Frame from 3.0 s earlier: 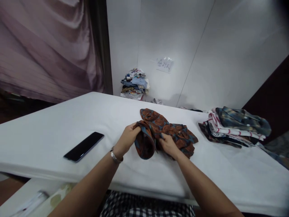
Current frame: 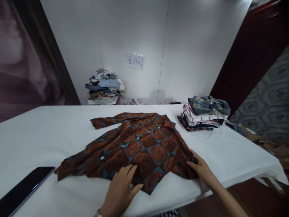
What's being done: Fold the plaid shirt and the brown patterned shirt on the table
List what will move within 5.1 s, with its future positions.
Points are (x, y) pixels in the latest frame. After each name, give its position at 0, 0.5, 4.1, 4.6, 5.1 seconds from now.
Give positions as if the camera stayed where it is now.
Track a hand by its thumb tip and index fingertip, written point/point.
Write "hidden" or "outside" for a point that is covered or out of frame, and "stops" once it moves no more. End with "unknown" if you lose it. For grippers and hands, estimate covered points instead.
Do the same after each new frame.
brown patterned shirt: (139, 146) (138, 144) (124, 144) (127, 143) (132, 144)
left hand: (137, 183)/(137, 169) (122, 158)/(125, 156) (80, 165)/(84, 161) (85, 180)/(89, 161) (70, 186)/(66, 177)
right hand: (186, 159)/(187, 147) (195, 150)/(193, 140) (161, 116)/(162, 114) (178, 130)/(178, 132) (184, 141)/(184, 139)

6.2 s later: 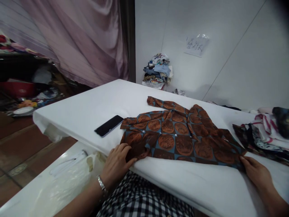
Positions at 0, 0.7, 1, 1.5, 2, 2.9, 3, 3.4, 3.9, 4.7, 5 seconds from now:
brown patterned shirt: (177, 134) (177, 134) (173, 130) (177, 133) (169, 130) (187, 135) (187, 135) (182, 131) (174, 131) (170, 133) (171, 135)
left hand: (134, 156)/(132, 149) (132, 147)/(127, 137) (119, 136)/(121, 134) (139, 130)/(138, 126) (139, 126)/(137, 130) (210, 119)/(211, 121) (208, 117)/(208, 119) (195, 98)/(194, 98) (159, 139)/(163, 139) (146, 145)/(153, 143) (152, 128)/(152, 126)
right hand: (240, 158)/(240, 159) (240, 158)/(240, 159) (240, 157)/(238, 158) (240, 157)/(239, 158) (238, 155)/(234, 157) (222, 153)/(216, 150) (222, 153)/(216, 150) (221, 153)/(217, 148) (221, 153)/(216, 148) (226, 152)/(227, 161) (230, 154)/(230, 155)

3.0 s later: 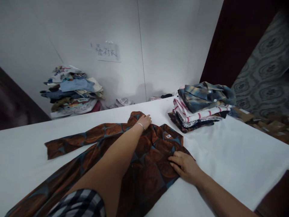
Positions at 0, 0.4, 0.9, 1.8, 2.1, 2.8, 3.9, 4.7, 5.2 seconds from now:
brown patterned shirt: (135, 166) (119, 174) (102, 192) (96, 203) (103, 200) (95, 206) (85, 208) outside outside
left hand: (148, 123)/(150, 125) (119, 114)/(120, 114) outside outside outside (33, 185)/(33, 185) (15, 181)/(22, 175) outside outside
right hand: (172, 163)/(167, 161) (171, 162)/(167, 156) (172, 161)/(167, 157) (173, 160)/(179, 167) (178, 155)/(179, 154) (100, 143)/(101, 144) (146, 88)/(143, 89) (188, 150)/(184, 149) (201, 165)/(185, 164)

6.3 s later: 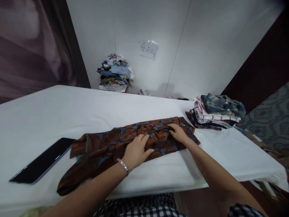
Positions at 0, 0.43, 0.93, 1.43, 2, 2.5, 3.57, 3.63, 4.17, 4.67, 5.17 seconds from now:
brown patterned shirt: (129, 140) (138, 143) (140, 143) (133, 145) (132, 144) (141, 143) (154, 143) (158, 142) (166, 139) (167, 137) (145, 143)
left hand: (151, 149)/(150, 139) (128, 125)/(133, 125) (119, 135)/(116, 132) (105, 140)/(102, 139) (101, 142)/(100, 146) (97, 145)/(94, 139) (103, 141)/(105, 135) (110, 135)/(113, 130) (145, 129)/(142, 124) (134, 135)/(132, 131) (107, 141)/(105, 138)
right hand: (170, 130)/(166, 126) (173, 125)/(169, 124) (172, 126)/(169, 124) (162, 133)/(161, 127) (163, 127)/(165, 123) (160, 127)/(162, 121) (153, 137)/(151, 130) (155, 134)/(153, 127) (165, 127)/(161, 124) (153, 143)/(149, 135) (137, 140)/(135, 135)

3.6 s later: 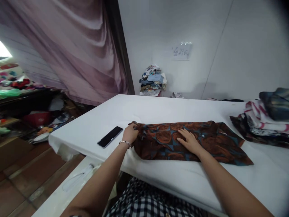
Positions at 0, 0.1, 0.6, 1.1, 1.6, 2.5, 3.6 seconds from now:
brown patterned shirt: (178, 143) (182, 143) (192, 142) (195, 140) (168, 140) (181, 140) (174, 139)
left hand: (137, 131)/(139, 127) (141, 127)/(143, 124) (168, 127)/(167, 123) (159, 131)/(158, 128) (139, 132)/(139, 130) (166, 141)/(166, 137) (143, 127)/(147, 128)
right hand: (178, 138)/(177, 131) (181, 135)/(179, 128) (191, 129)/(189, 125) (177, 143)/(173, 135) (160, 135)/(160, 131) (187, 135)/(186, 127) (152, 136)/(154, 122)

